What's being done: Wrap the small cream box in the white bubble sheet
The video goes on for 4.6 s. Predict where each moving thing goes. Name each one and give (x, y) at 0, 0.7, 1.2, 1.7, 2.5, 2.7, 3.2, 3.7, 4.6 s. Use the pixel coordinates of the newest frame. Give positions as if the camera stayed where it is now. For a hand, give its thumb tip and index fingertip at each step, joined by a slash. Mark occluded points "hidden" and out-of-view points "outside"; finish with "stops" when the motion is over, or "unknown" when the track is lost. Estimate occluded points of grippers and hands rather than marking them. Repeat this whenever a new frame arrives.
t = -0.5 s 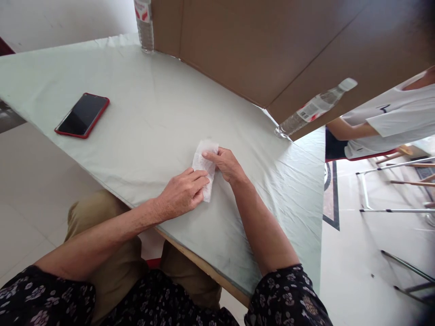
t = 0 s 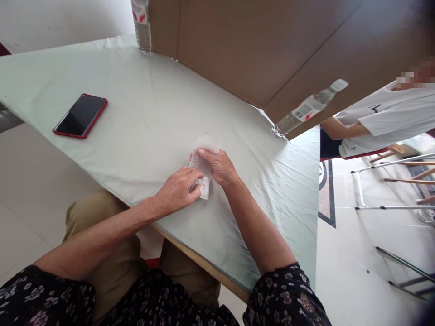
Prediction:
white bubble sheet: (203, 166) (196, 190) (198, 189) (198, 179) (194, 181) (193, 180) (192, 182) (189, 181) (190, 177)
left hand: (195, 184)/(204, 179) (188, 185)/(198, 173) (187, 186)/(200, 173) (191, 174)/(184, 180) (192, 183)/(199, 175) (193, 181)/(199, 171) (190, 180)/(200, 170) (190, 170)/(195, 173) (190, 165)/(193, 164)
right hand: (197, 150)/(197, 153) (199, 195)/(190, 181) (204, 191)/(192, 179) (190, 190)/(199, 161) (193, 182)/(202, 162) (194, 180)/(201, 160) (195, 160)/(196, 160) (196, 173)/(191, 174) (188, 187)/(196, 160)

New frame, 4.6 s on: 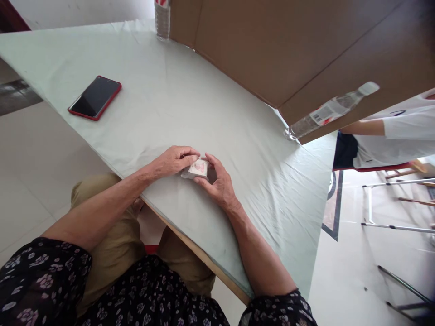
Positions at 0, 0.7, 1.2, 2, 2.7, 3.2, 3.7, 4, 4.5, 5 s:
small cream box with red logo: (198, 169) (198, 168) (195, 166) (192, 176) (200, 169) (200, 169) (200, 169) (200, 169) (203, 166) (247, 180)
white bubble sheet: (196, 169) (196, 168) (195, 166) (207, 160) (211, 155) (207, 152) (205, 156) (203, 158) (200, 169) (197, 163)
left hand: (198, 158)/(201, 157) (191, 177)/(200, 147) (192, 175)/(206, 146) (202, 168)/(207, 148) (203, 161)/(196, 149) (172, 143)/(169, 146) (201, 166)/(207, 148) (192, 145)/(196, 151) (191, 190)/(201, 159) (191, 181)/(198, 153)
right hand: (194, 179)/(204, 153) (205, 171)/(205, 159) (203, 163)/(199, 166) (228, 110)/(225, 116) (227, 150)/(225, 154) (232, 151)/(235, 148) (214, 161)/(215, 153) (206, 189)/(199, 180) (204, 176)/(206, 157) (250, 179)/(259, 167)

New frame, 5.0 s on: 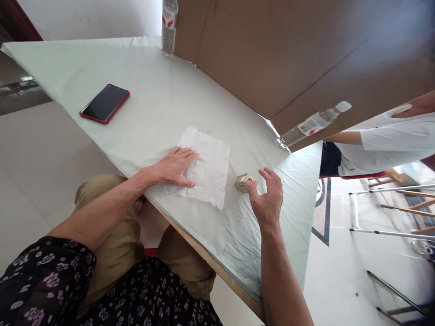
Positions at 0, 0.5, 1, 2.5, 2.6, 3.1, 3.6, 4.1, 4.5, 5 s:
small cream box with red logo: (245, 183) (247, 184) (247, 184) (203, 165) (203, 166) (202, 166) (202, 167) (205, 166) (204, 168) (203, 170)
white bubble sheet: (200, 168) (200, 168) (200, 168) (200, 168) (200, 168) (198, 167) (199, 166) (203, 155) (205, 157) (205, 160)
left hand: (193, 184)/(200, 157) (187, 187)/(195, 156) (190, 184)/(196, 159) (190, 184)/(198, 156) (190, 183)/(198, 156) (195, 171)/(200, 159) (197, 177)/(201, 165) (202, 163)/(200, 166) stops
right hand: (247, 182)/(254, 172) (199, 184)/(207, 165) (199, 183)/(207, 166) (202, 174)/(202, 156) (205, 174)/(207, 156) (207, 191)/(201, 193) (211, 191)/(205, 195) (216, 161)/(214, 164) (212, 163)/(211, 167) (212, 165)/(211, 169)

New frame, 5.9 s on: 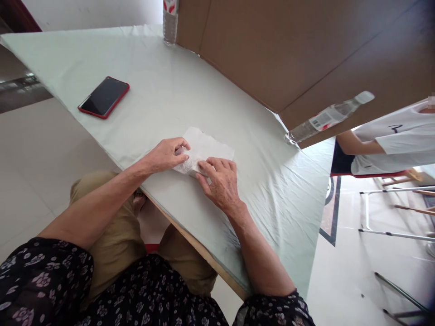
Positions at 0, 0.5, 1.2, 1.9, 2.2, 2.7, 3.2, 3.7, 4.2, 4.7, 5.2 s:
white bubble sheet: (204, 154) (201, 153) (209, 152) (213, 157) (215, 161) (214, 162) (211, 158) (206, 158) stops
left hand: (187, 156)/(188, 151) (182, 157)/(173, 139) (193, 159)/(188, 158) unknown
right hand: (198, 173)/(198, 167) (198, 172)/(196, 165) (197, 172)/(197, 164) (204, 173)/(205, 167) (218, 172)/(221, 165) (219, 171)/(231, 161) (213, 166)/(229, 148) (207, 173)/(212, 151) (218, 163)/(222, 151) (205, 148)/(210, 146) (208, 143)/(208, 143)

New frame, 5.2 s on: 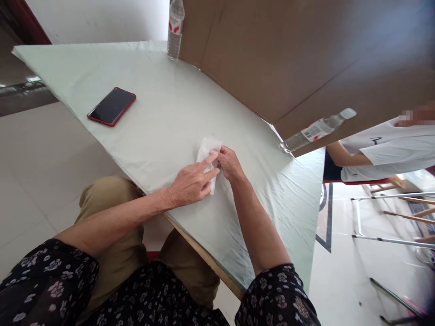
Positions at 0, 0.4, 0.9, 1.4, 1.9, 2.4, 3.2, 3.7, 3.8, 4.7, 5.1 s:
white bubble sheet: (209, 164) (209, 163) (209, 172) (204, 187) (204, 181) (203, 174) (202, 174) (200, 176) stops
left hand: (206, 181)/(214, 174) (204, 180)/(208, 178) (204, 178)/(204, 161) (196, 188)/(202, 181) (202, 177)/(198, 177) (203, 182)/(209, 167) (205, 182)/(210, 165) (203, 179)/(206, 163) (202, 179)/(205, 164) (206, 169)/(206, 174) (206, 166)/(205, 174)
right hand: (211, 152)/(210, 151) (210, 148)/(212, 147) (213, 172)/(215, 174) (206, 193)/(206, 188) (210, 178)/(209, 176) (209, 180)/(214, 164) (207, 181)/(212, 160) (203, 180)/(212, 163) (203, 181)/(211, 164) (210, 167)/(212, 159) (211, 178)/(208, 171)

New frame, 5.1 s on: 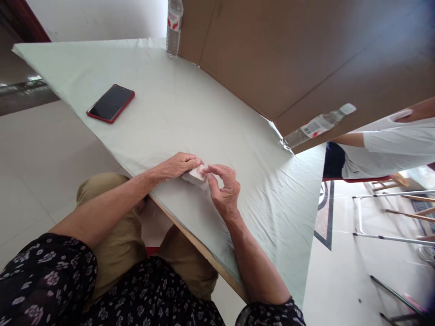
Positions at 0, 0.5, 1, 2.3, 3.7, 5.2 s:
small cream box with red logo: (198, 174) (208, 168) (209, 169) (210, 169) (211, 173) (208, 176)
white bubble sheet: (196, 175) (206, 168) (207, 169) (209, 169) (211, 170) (217, 161)
left hand: (204, 161)/(203, 169) (203, 154)/(205, 151) (187, 165)/(196, 158) (206, 169)/(209, 153) (211, 173)/(212, 151) (204, 160)/(202, 152)
right hand: (208, 173)/(206, 166) (204, 175)/(215, 154) (238, 163)/(237, 156) (208, 176)/(217, 156) (222, 157)/(217, 158) (232, 157)/(232, 165)

